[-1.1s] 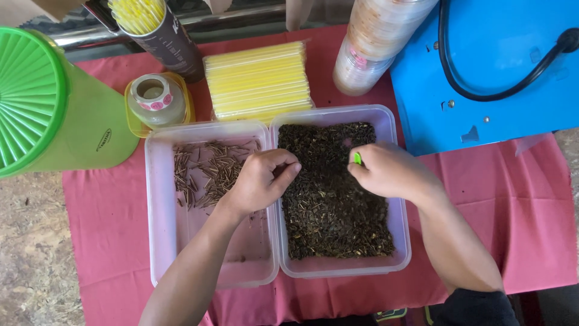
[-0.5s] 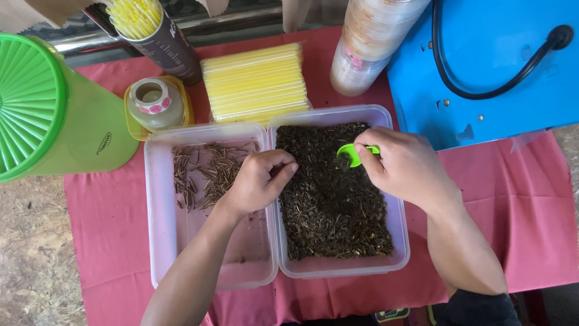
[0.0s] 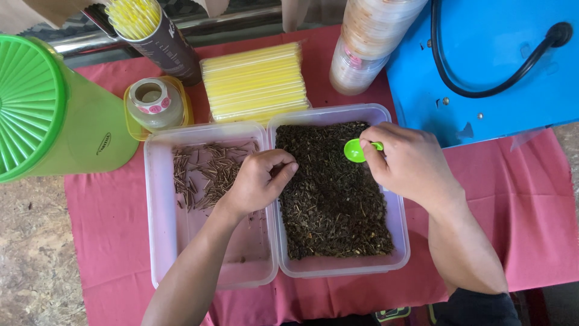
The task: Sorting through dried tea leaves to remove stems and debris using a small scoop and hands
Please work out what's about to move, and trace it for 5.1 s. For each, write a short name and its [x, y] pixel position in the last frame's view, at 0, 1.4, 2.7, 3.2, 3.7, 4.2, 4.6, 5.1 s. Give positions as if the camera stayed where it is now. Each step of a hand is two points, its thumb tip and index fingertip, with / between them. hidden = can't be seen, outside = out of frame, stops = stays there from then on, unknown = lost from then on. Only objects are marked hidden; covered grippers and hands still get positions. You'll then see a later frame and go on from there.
small green plastic scoop: [363, 149] [355, 138] [344, 153] [343, 155] [314, 201] [323, 170] [341, 158] [316, 162]
left hand: [294, 161]/[296, 168] [293, 162]/[296, 170] [295, 164]/[298, 166] [289, 158]/[285, 171] [264, 164]/[259, 164] [236, 179]/[237, 173] [262, 177]/[267, 175] [277, 174]/[278, 169]
right hand: [364, 139]/[366, 150] [363, 128]/[356, 134] [350, 145]/[343, 148] [349, 146]/[341, 149] [318, 201]/[316, 206] [326, 169]/[320, 170] [346, 153]/[335, 154] [329, 170]/[316, 166]

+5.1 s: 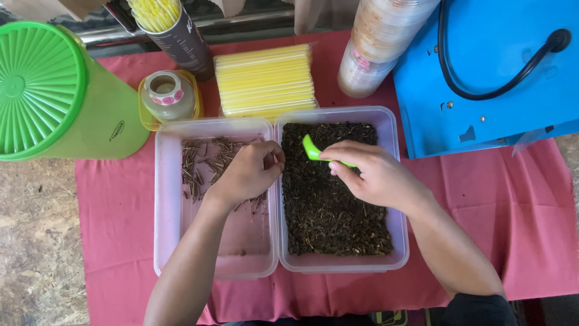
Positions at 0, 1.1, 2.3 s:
small green plastic scoop: [320, 155] [333, 161] [339, 146]
right hand: [332, 163]/[320, 160] [347, 162]/[331, 160] [341, 156]/[338, 140]

